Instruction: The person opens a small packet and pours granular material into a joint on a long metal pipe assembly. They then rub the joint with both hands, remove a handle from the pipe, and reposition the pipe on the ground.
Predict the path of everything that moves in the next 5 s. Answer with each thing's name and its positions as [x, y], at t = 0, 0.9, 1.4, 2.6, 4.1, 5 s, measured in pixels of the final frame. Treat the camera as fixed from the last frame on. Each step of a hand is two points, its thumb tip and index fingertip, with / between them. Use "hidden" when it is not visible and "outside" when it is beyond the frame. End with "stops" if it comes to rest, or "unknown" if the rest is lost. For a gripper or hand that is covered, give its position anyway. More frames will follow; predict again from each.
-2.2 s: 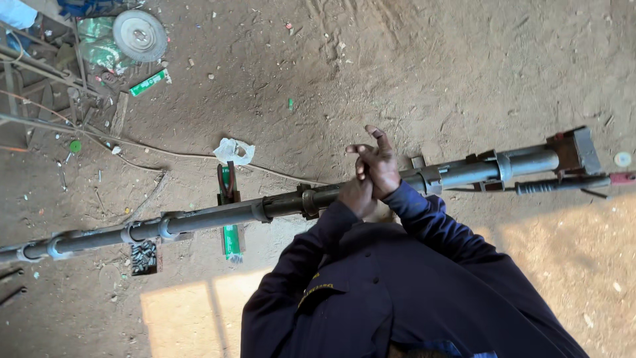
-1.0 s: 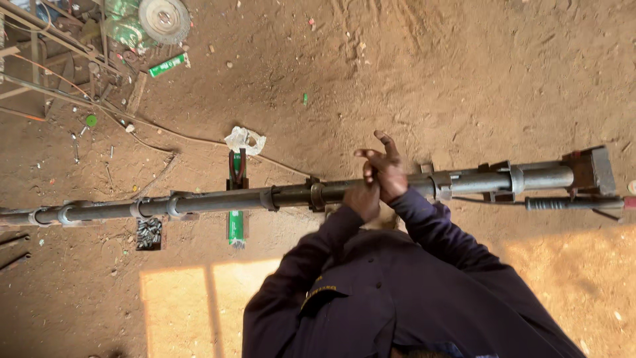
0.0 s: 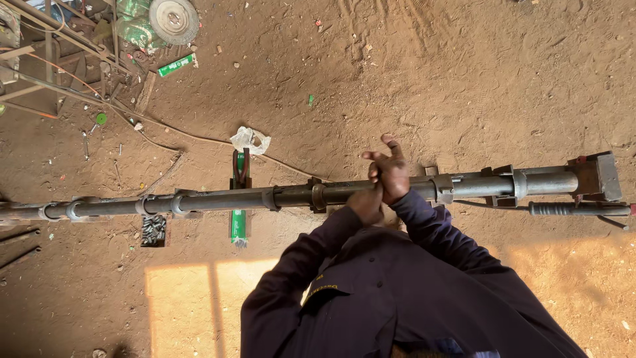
left hand: [381, 211]/[379, 186] [382, 212]/[380, 186] [384, 211]/[382, 188] [366, 224]/[368, 195] [387, 201]/[373, 165] [372, 200]/[369, 177]
right hand: [378, 152]/[384, 135] [378, 154]/[382, 135] [378, 152]/[383, 134] [370, 163]/[371, 153] [435, 143]/[388, 133] [366, 154]/[369, 138]

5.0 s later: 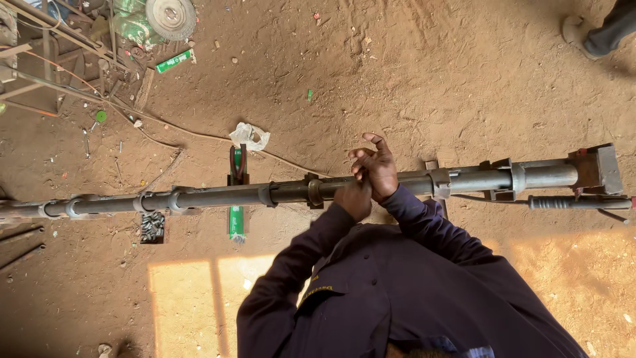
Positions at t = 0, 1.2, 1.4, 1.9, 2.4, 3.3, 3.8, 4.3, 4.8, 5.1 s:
left hand: [370, 196]/[367, 173] [366, 201]/[365, 178] [370, 201]/[370, 170] [368, 204]/[368, 179] [368, 201]/[365, 181] [368, 209]/[365, 180] [368, 203]/[365, 181] [370, 210]/[366, 178] [369, 203]/[364, 178] [368, 202]/[363, 181]

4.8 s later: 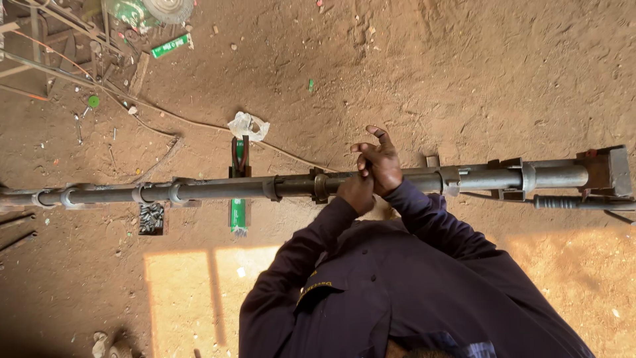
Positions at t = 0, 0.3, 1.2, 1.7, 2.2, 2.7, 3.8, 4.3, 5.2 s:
left hand: [375, 199]/[370, 174] [374, 198]/[370, 177] [376, 205]/[374, 174] [369, 203]/[366, 185] [366, 185]/[365, 157] [363, 195]/[367, 171] [376, 200]/[374, 179] [401, 192]/[393, 152] [368, 196]/[363, 181]
right hand: [367, 144]/[371, 127] [368, 144]/[372, 126] [370, 144]/[374, 123] [365, 146]/[369, 128] [393, 136]/[363, 138] [406, 139]/[365, 135] [370, 143]/[372, 126] [370, 128]/[370, 115] [352, 147]/[357, 128]

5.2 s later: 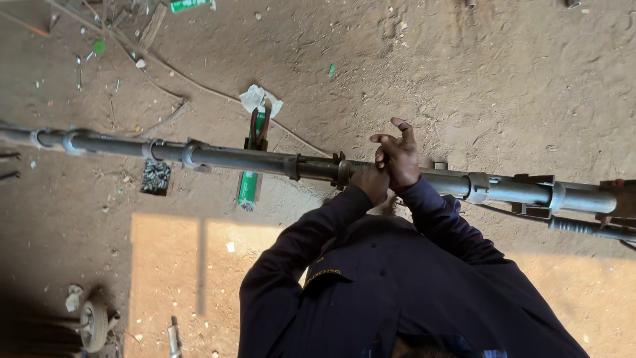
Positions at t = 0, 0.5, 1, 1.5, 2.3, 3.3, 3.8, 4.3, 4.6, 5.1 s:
left hand: [387, 191]/[385, 175] [396, 189]/[393, 177] [389, 190]/[390, 169] [370, 206]/[370, 181] [358, 201]/[355, 190] [401, 196]/[401, 181] [398, 196]/[402, 176] [394, 192]/[400, 174] [391, 194]/[400, 167] [390, 201]/[395, 177]
right hand: [387, 138]/[395, 120] [409, 135]/[411, 123] [399, 134]/[396, 123] [372, 150]/[370, 141] [358, 155]/[362, 144] [408, 149]/[414, 134] [417, 138]/[423, 125] [414, 133]/[420, 117] [414, 135]/[422, 119] [416, 142]/[426, 128]

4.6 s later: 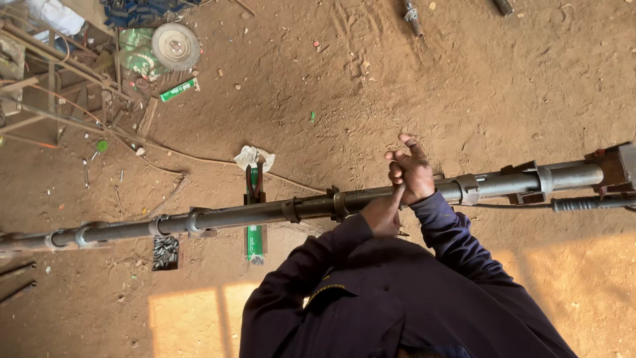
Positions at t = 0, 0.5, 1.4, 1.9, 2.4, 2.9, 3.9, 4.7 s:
left hand: [393, 215]/[395, 187] [395, 221]/[393, 198] [412, 218]/[411, 196] [418, 233]/[409, 201] [415, 229]/[409, 207] [418, 232]/[410, 203] [397, 225]/[390, 198] [381, 218]/[379, 200]
right hand: [397, 155]/[400, 139] [400, 160]/[406, 146] [415, 165]/[419, 145] [413, 171]/[417, 152] [410, 175]/[412, 153] [404, 168]/[406, 146] [386, 163]/[388, 142] [378, 164]/[381, 141]

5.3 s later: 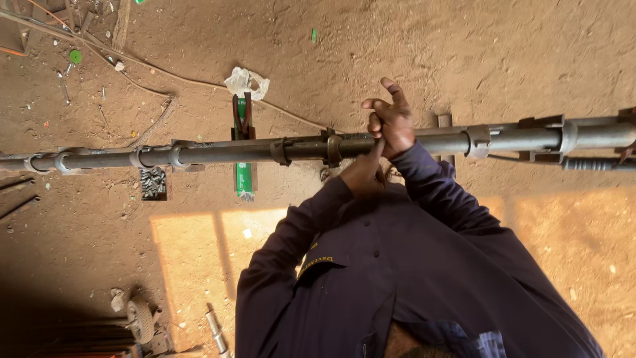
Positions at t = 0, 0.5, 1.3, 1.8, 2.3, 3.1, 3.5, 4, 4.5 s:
small heap of brown granular material: hidden hidden [394, 126] [379, 135] [365, 144] [356, 140] hidden hidden hidden
left hand: [380, 171]/[376, 140] [368, 154]/[367, 123] [375, 150]/[372, 122] [352, 113]/[396, 103] [335, 108]/[378, 96] [331, 105]/[371, 90] [383, 131]/[392, 98] [383, 169]/[393, 136] [371, 169]/[390, 145]
right hand: [374, 105]/[379, 82] [381, 97]/[365, 90] [429, 94]/[386, 84] [398, 136]/[385, 90] [472, 104]/[424, 79] [439, 122]/[420, 94] [418, 122]/[374, 112] [408, 115]/[391, 102] [408, 110]/[422, 96]

